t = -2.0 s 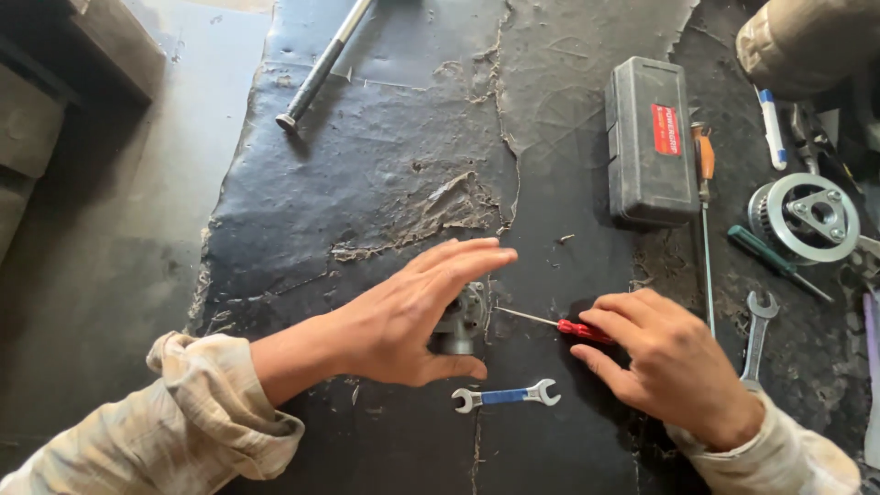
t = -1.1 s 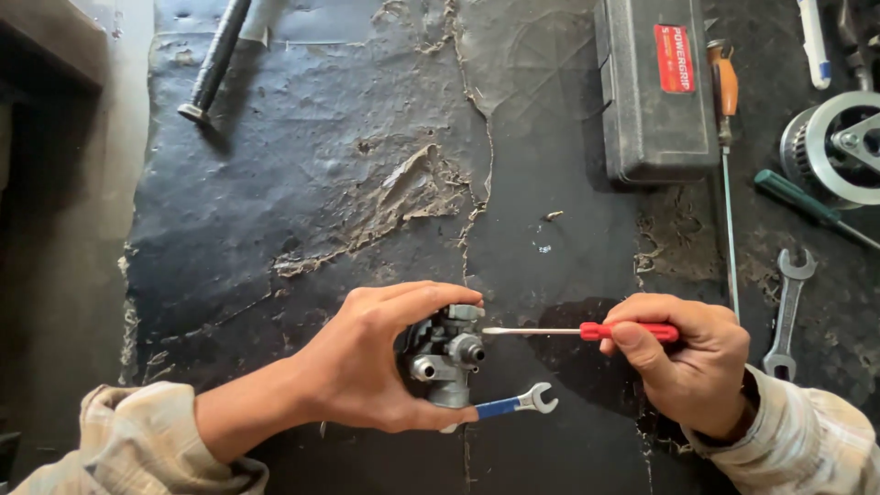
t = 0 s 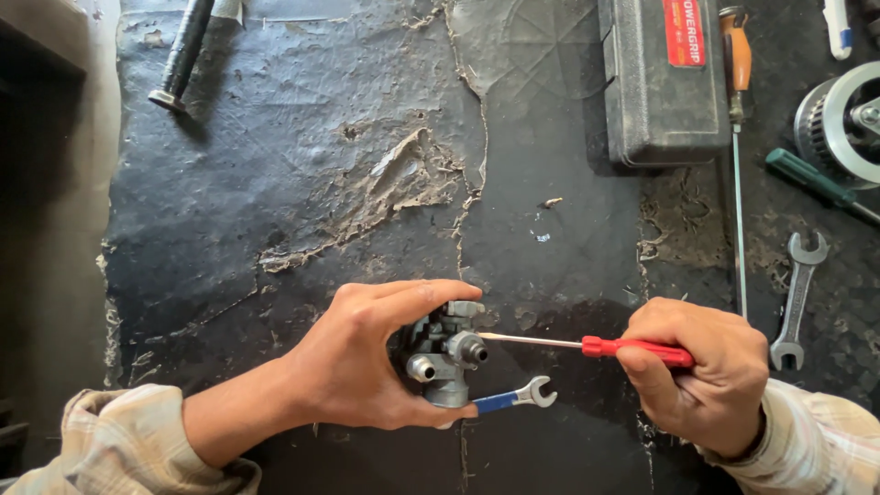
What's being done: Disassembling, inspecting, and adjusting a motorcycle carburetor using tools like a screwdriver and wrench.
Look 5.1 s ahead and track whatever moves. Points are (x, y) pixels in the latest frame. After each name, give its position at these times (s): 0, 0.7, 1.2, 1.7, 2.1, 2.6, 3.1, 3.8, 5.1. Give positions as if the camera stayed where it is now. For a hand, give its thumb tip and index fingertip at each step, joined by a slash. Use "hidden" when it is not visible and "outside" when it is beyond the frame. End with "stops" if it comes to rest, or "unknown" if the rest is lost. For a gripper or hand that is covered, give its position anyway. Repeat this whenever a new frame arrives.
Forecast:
red-handled screwdriver: (586, 345) (583, 344) (584, 349) (582, 338) (579, 328) (581, 340) (575, 336) stops
right hand: (618, 344)/(629, 341) (615, 364)/(623, 330) (617, 373)/(626, 334) (615, 341)/(610, 324) (608, 339)/(582, 321) (606, 365)/(586, 323) (617, 354)/(579, 320) (605, 366)/(576, 333) (591, 358)/(586, 332)

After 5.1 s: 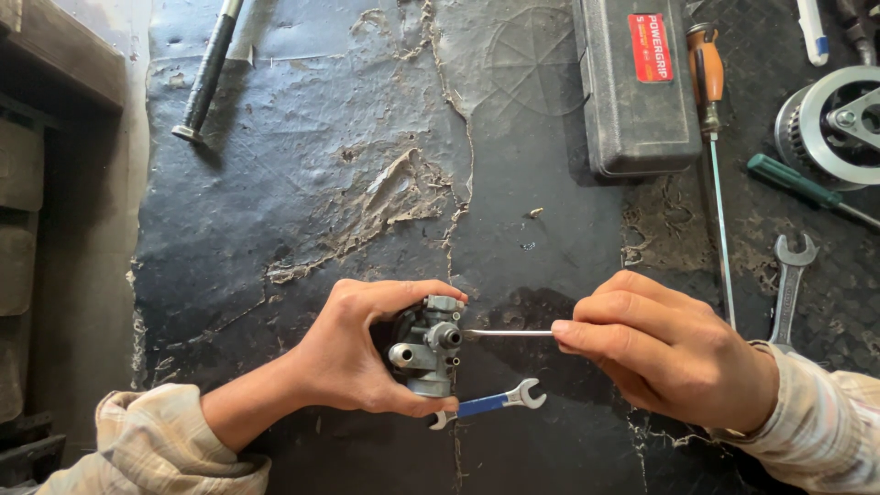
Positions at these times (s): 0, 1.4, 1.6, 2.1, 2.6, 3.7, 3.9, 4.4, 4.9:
red-handled screwdriver: (554, 333) (555, 334) (558, 333) (559, 332) (555, 334) (557, 335) (564, 335) (491, 359) (491, 359)
right hand: (574, 351)/(562, 325) (568, 349)/(556, 319) (570, 348)/(562, 330) (586, 346)/(565, 337) (563, 349)/(557, 319) (588, 342)/(565, 334) (577, 349)/(559, 328) (493, 353)/(488, 335) (487, 350)/(486, 335)

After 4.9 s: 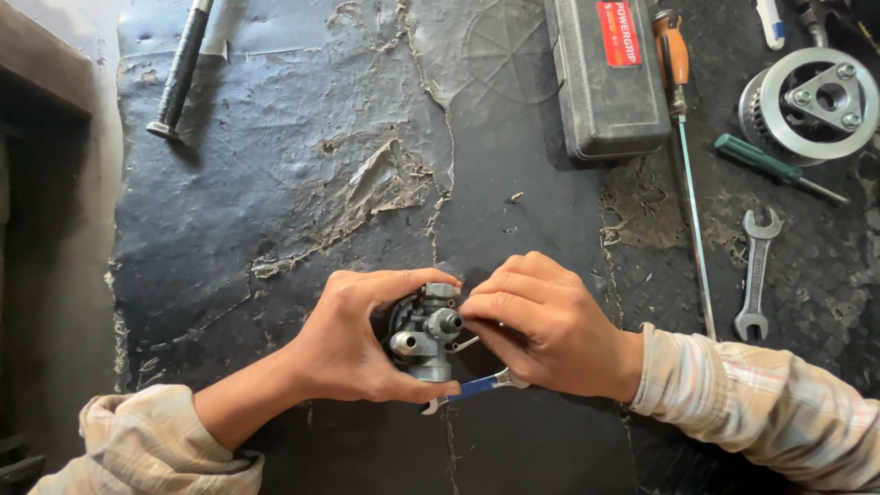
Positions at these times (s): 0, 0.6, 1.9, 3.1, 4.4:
small brass jet screw: hidden (466, 332) (478, 337) (534, 203) (526, 205)
left hand: (448, 386)/(454, 286) (439, 389)/(444, 283) (434, 384)/(439, 278) (430, 394)/(436, 286) (427, 397)/(434, 290)
right hand: (470, 327)/(468, 310) (488, 331)/(483, 318) (492, 337)/(488, 322) (558, 206)/(553, 188) (538, 206)/(538, 195)

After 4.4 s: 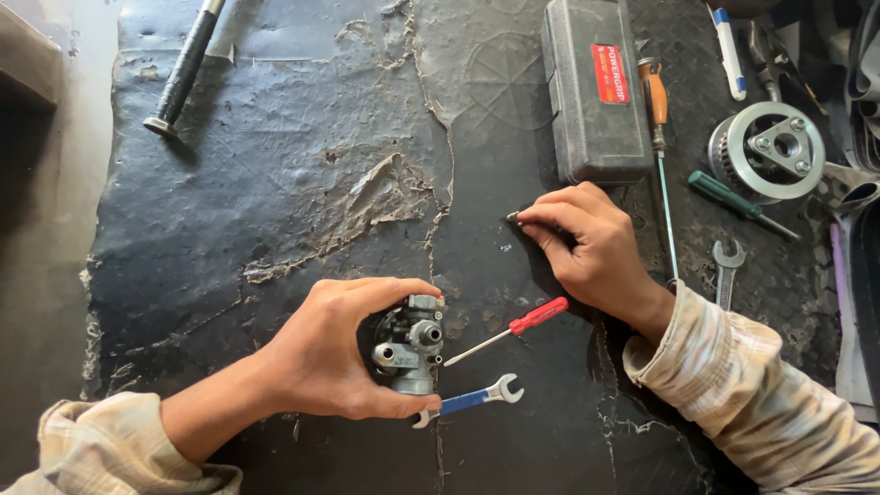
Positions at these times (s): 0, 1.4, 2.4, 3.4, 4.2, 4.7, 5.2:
small brass jet screw: (518, 223) (519, 218) (538, 284) (535, 290) (528, 224) stops
left hand: (426, 403)/(435, 298) (405, 409)/(427, 292) (408, 393)/(433, 285) (400, 377)/(437, 291) (397, 398)/(425, 297) (389, 405)/(431, 303) (386, 393)/(431, 292)
right hand: (528, 225)/(529, 215) (550, 232)/(546, 227) (548, 283)/(542, 275) (546, 287)/(541, 273) (534, 223)/(541, 212) (532, 224)/(537, 215) (549, 225)/(555, 214)

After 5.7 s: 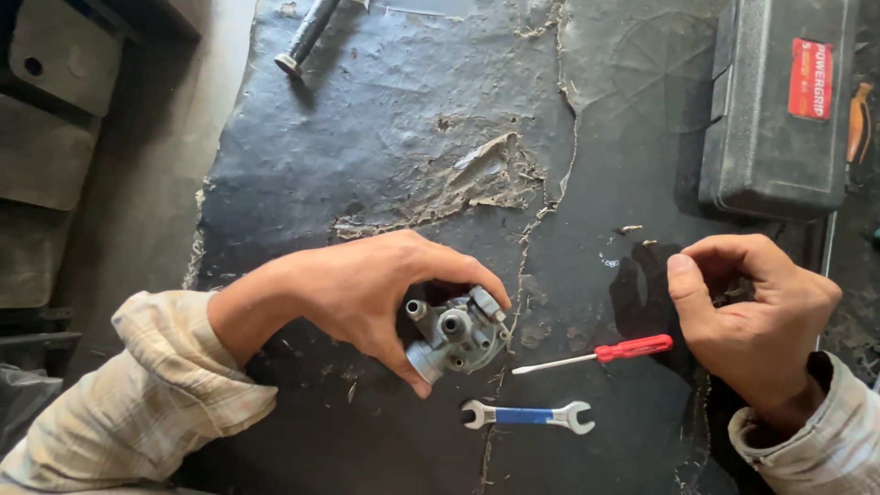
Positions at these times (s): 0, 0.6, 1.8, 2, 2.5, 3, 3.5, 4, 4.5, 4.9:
grey metal carburetor: (457, 331) (453, 333) (448, 341) (447, 343) (455, 340) (461, 348) (468, 367) (471, 372) (475, 378) (476, 377)
red-handled screwdriver: (598, 355) (600, 354) (610, 328) (608, 321) (601, 322) (604, 330) (586, 364) (584, 361) (585, 367) (628, 381)
left hand: (418, 395)/(507, 306) (409, 391)/(506, 303) (418, 415)/(489, 306) (423, 418)/(487, 308) (442, 417)/(483, 302) (455, 423)/(487, 310) (474, 434)/(497, 321) (472, 435)/(510, 320) (477, 432)/(516, 331) (477, 432)/(514, 329)
right hand: (683, 251)/(694, 250) (601, 381)/(614, 342) (604, 341)/(618, 331) (612, 331)/(614, 319) (610, 333)/(606, 320) (612, 335)/(610, 325) (585, 382)/(566, 353) (591, 388)/(557, 345) (599, 390)/(560, 345) (640, 385)/(624, 351)

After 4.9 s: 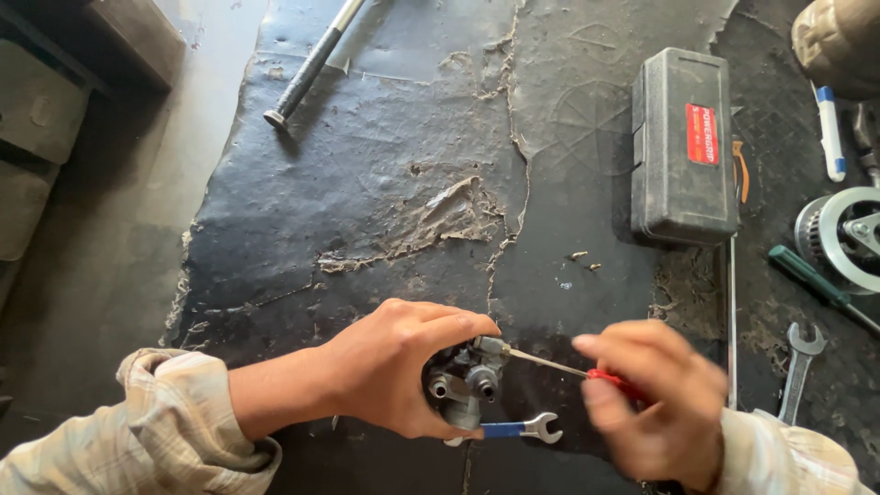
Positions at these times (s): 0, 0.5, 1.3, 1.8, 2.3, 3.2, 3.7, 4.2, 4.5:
grey metal carburetor: (465, 380) (462, 377) (462, 375) (463, 373) (458, 372) (450, 350) (446, 308) (456, 305) (458, 317)
red-handled screwdriver: (590, 374) (590, 355) (576, 351) (570, 355) (570, 360) (584, 322) (556, 357) (533, 396) (533, 396)
small wrench with blue grip: (503, 429) (503, 429) (503, 429) (503, 429) (503, 429) (503, 429) (503, 429) (503, 429) (493, 467)
left hand: (468, 430)/(494, 334) (472, 431)/(490, 329) (466, 424)/(482, 325) (466, 425)/(484, 328) (462, 422)/(480, 325) (465, 408)/(473, 299) (453, 333)/(462, 264) (460, 351)/(455, 258) (459, 369)/(459, 270)
right hand: (599, 373)/(584, 342) (606, 356)/(592, 350) (584, 360)/(571, 344) (596, 352)/(573, 346) (595, 352)/(577, 324) (601, 330)/(598, 314) (565, 357)/(571, 340) (532, 452)/(528, 415) (517, 482)/(506, 458)

